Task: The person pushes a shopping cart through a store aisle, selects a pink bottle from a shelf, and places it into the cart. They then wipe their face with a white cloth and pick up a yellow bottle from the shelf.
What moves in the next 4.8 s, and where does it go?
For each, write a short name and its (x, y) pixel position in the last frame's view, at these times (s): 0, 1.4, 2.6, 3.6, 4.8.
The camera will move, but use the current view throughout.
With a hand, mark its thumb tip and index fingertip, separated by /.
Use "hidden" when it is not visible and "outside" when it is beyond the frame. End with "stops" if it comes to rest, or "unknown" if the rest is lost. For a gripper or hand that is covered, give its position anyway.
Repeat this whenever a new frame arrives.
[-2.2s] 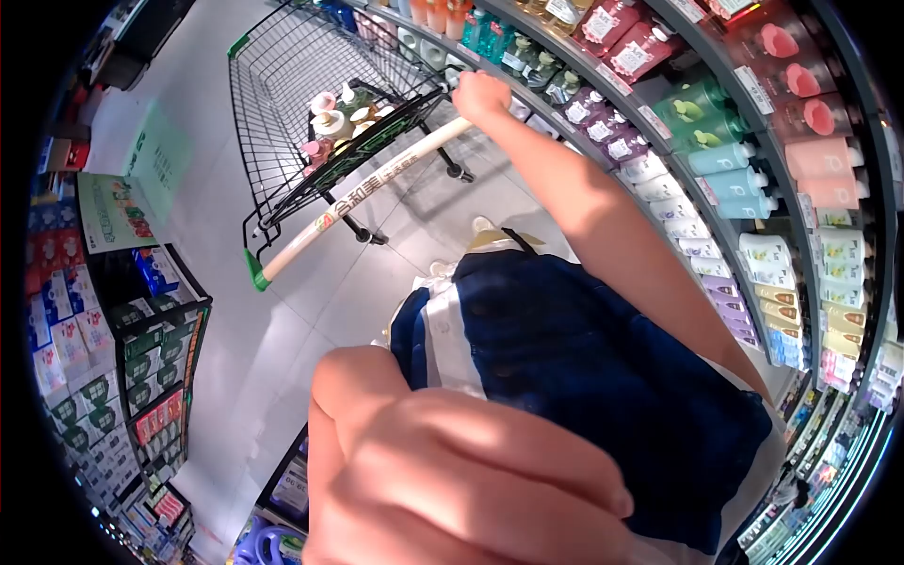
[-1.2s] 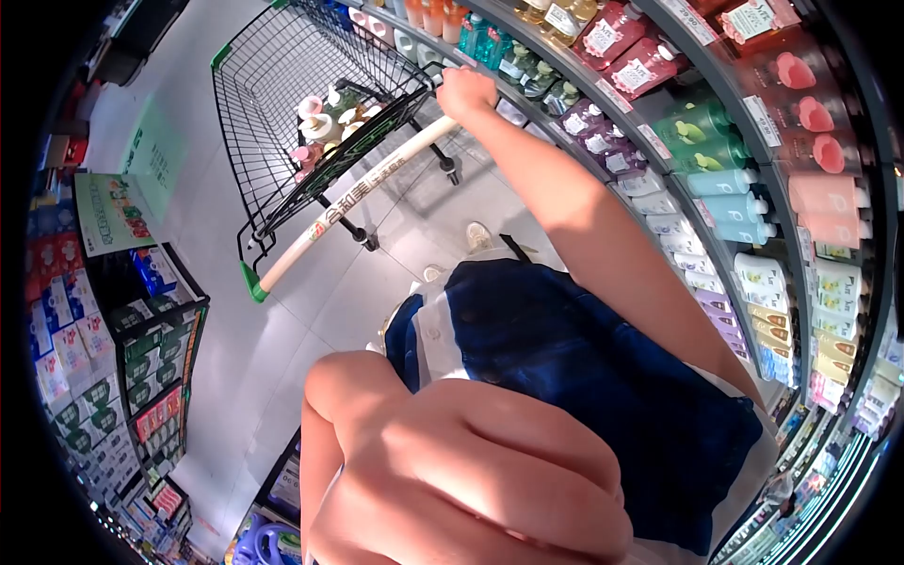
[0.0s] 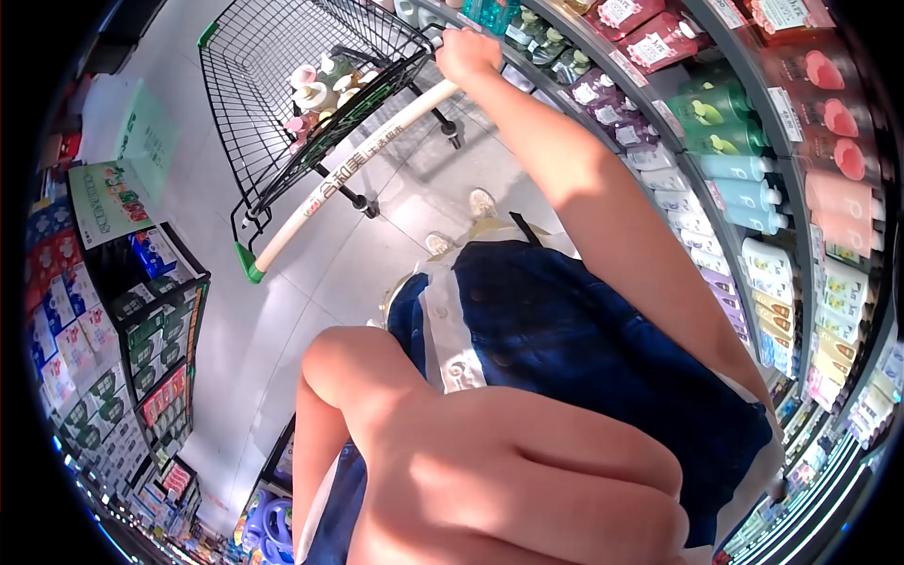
black wire shopping cart with green trim: (319, 105) (335, 58) (272, 86) (259, 98) (261, 86)
left hand: (682, 538)/(711, 525) (404, 292)/(412, 289) (318, 296)/(327, 293) (312, 302)/(321, 297) (248, 322)/(248, 306)
right hand: (447, 50)/(450, 47) (446, 27)/(449, 24) (427, 1)/(429, 2) (403, 29)/(406, 31) (393, 42)/(400, 40)

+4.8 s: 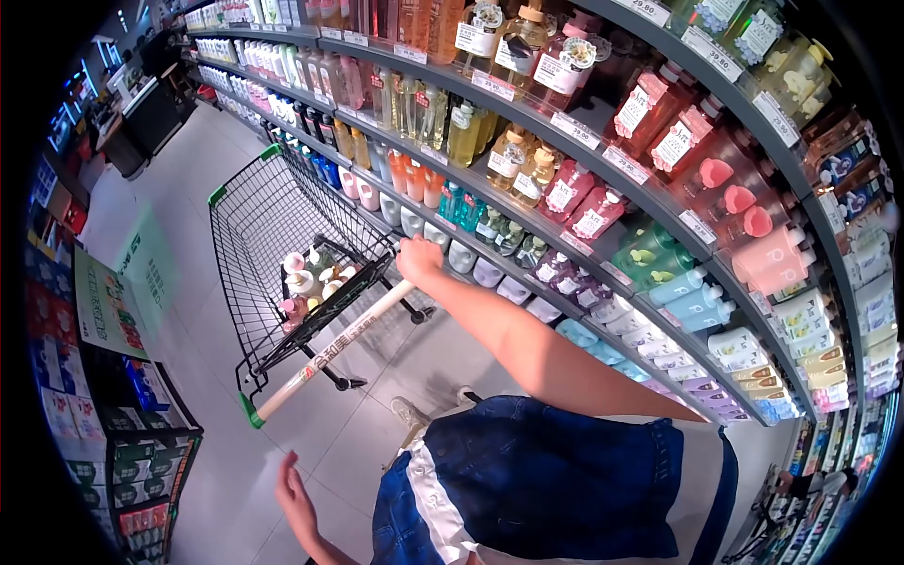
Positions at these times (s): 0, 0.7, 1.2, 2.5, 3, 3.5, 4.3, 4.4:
black wire shopping cart with green trim: (299, 275) (287, 276) (270, 275) (232, 275) (227, 274) (232, 257) (239, 202) (241, 197)
left hand: (293, 470)/(291, 457) (228, 383)/(217, 373) (226, 382)/(212, 370) (214, 366)/(203, 362) (212, 362)/(202, 361) (210, 350)/(196, 345) (207, 303)/(192, 297) (206, 297)/(192, 293)
right hand: (403, 254)/(407, 252) (389, 274)/(394, 269) (376, 277)/(382, 272) (357, 252)/(363, 252) (354, 248)/(360, 244) (351, 242)/(359, 227) (336, 188)/(343, 178) (334, 184)/(342, 174)

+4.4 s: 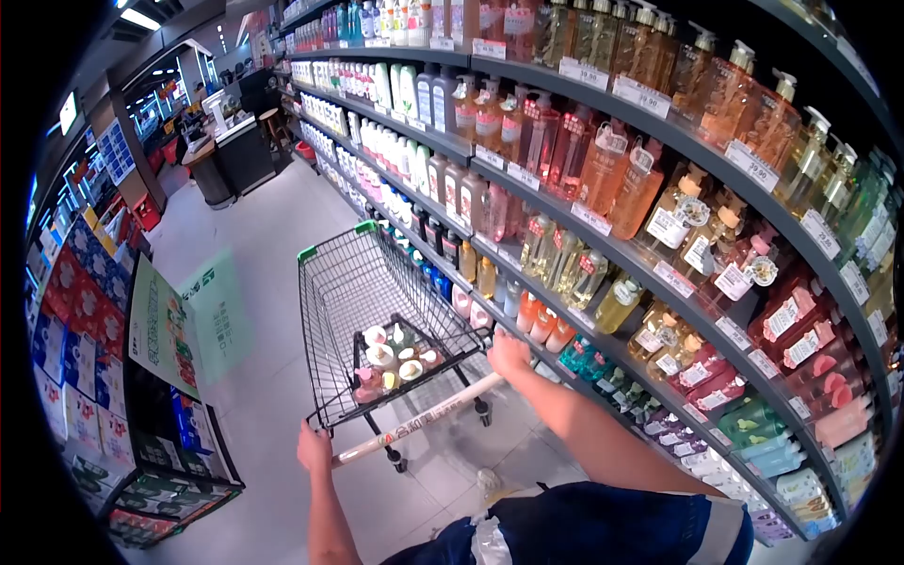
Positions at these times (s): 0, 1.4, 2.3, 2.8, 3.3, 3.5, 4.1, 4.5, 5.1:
black wire shopping cart with green trim: (381, 339) (380, 331) (342, 314) (329, 307) (336, 296) (338, 293) (368, 280) (380, 267) (376, 263)
left hand: (324, 433)/(304, 422) (311, 406)/(296, 397) (274, 379)/(263, 366) (265, 366)/(256, 354) (266, 355)/(258, 343) (268, 351)/(260, 339) (284, 354)/(275, 345) (305, 346)/(286, 342) (296, 337)/(279, 334)
right hand: (493, 349)/(501, 337) (476, 326)/(485, 316) (438, 326)/(446, 318) (425, 321)/(433, 316) (423, 315)/(434, 305) (423, 311)/(434, 300) (448, 288)/(451, 284) (457, 282)/(461, 273) (449, 281)/(453, 272)

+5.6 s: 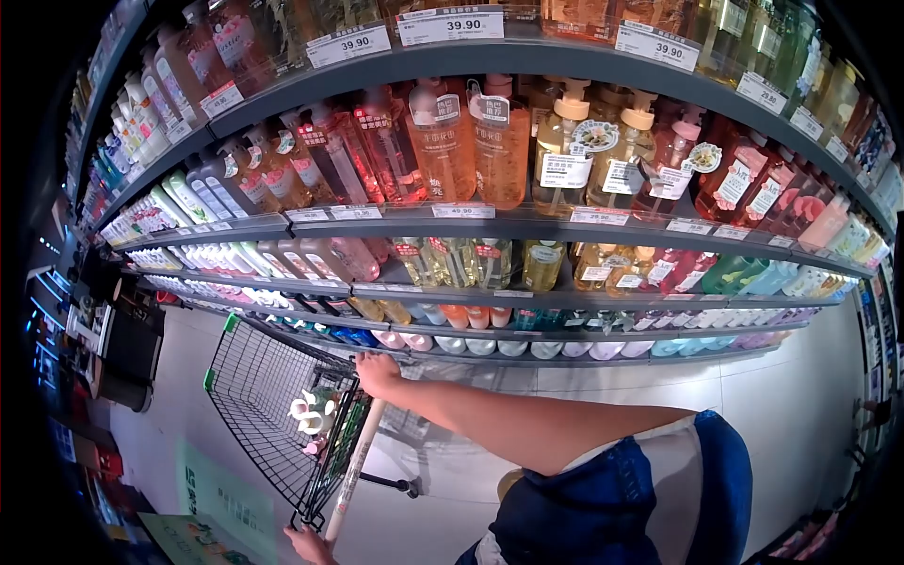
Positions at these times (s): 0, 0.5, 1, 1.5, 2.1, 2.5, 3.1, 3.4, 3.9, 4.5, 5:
black wire shopping cart with green trim: (297, 410) (296, 409) (293, 412) (295, 410) (282, 431) (266, 456) (258, 454) (259, 447) stops
left hand: (302, 524)/(295, 531) (306, 525)/(299, 532) (305, 523)/(303, 531) (310, 528)/(300, 533) (302, 532)/(290, 533) (286, 538)/(278, 540) (281, 534)/(271, 536) (279, 529)/(269, 532) stops
right hand: (367, 372)/(364, 358) (370, 367)/(368, 357) (370, 370)/(369, 360) (372, 370)/(372, 357) (369, 387)/(371, 370) (369, 421)/(371, 400) (356, 422)/(362, 406) (354, 414)/(364, 401) (356, 415)/(361, 400) (357, 413)/(367, 401) (362, 402)/(371, 390)

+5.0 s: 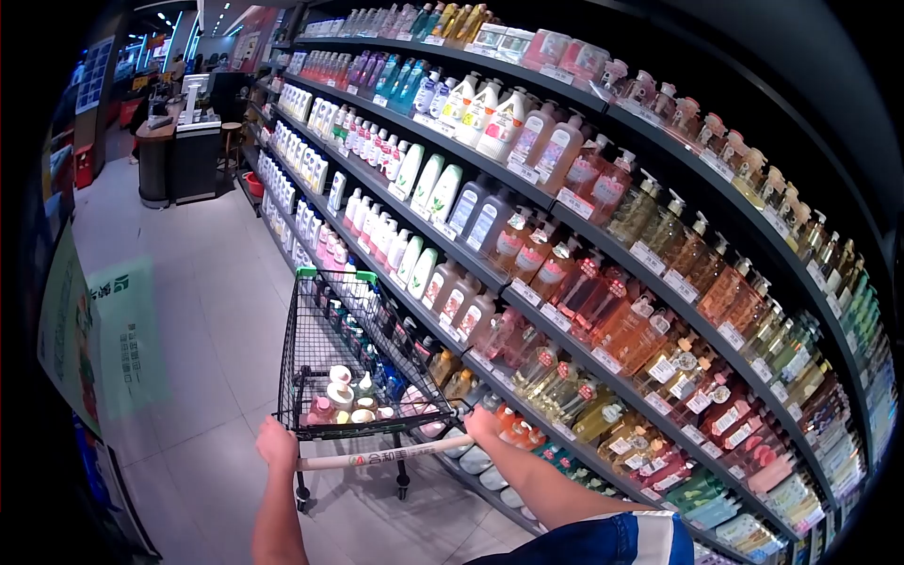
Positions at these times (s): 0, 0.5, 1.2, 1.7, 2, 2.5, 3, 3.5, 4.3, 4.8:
black wire shopping cart with green trim: (353, 367) (335, 377) (327, 382) (352, 378) (389, 384) (436, 396) (469, 412) (471, 418) (406, 425) (377, 426)
left hand: (285, 433)/(272, 425) (279, 431)/(267, 424) (257, 430)/(248, 423) (277, 447)/(266, 439) (317, 472)/(304, 464) (374, 502)/(355, 490) (416, 528)/(395, 518) (410, 532)/(392, 522) (355, 505)/(334, 483) unknown
right hand: (467, 414)/(474, 413) (464, 422)/(473, 413) (450, 433)/(463, 427) (463, 422)/(475, 416) (487, 415)/(494, 409) (519, 417)/(523, 410) (539, 422)/(541, 413) (548, 428)/(546, 424) (524, 446)/(524, 442) (485, 460)/(490, 452)

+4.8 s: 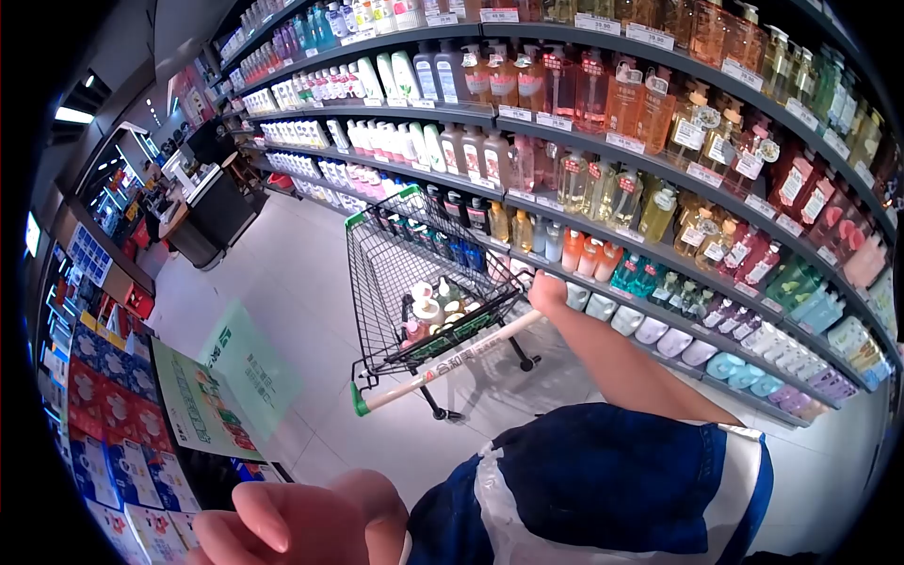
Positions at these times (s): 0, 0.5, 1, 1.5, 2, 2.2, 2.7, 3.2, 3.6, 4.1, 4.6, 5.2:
black wire shopping cart with green trim: (427, 294) (413, 304) (414, 306) (413, 306) (421, 303) (421, 297) (432, 287) (461, 271) (486, 259) (508, 264) (521, 297) (564, 341)
right hand: (538, 287)/(542, 277) (514, 305)/(520, 297) (511, 310)/(521, 300) (517, 309)/(523, 301) (518, 307)/(524, 299) (518, 306)/(525, 297) (526, 297)/(534, 287) (549, 269)/(551, 265) (566, 255)/(566, 251) (580, 250)/(576, 238) (603, 271)/(602, 268) (647, 305)/(646, 296)

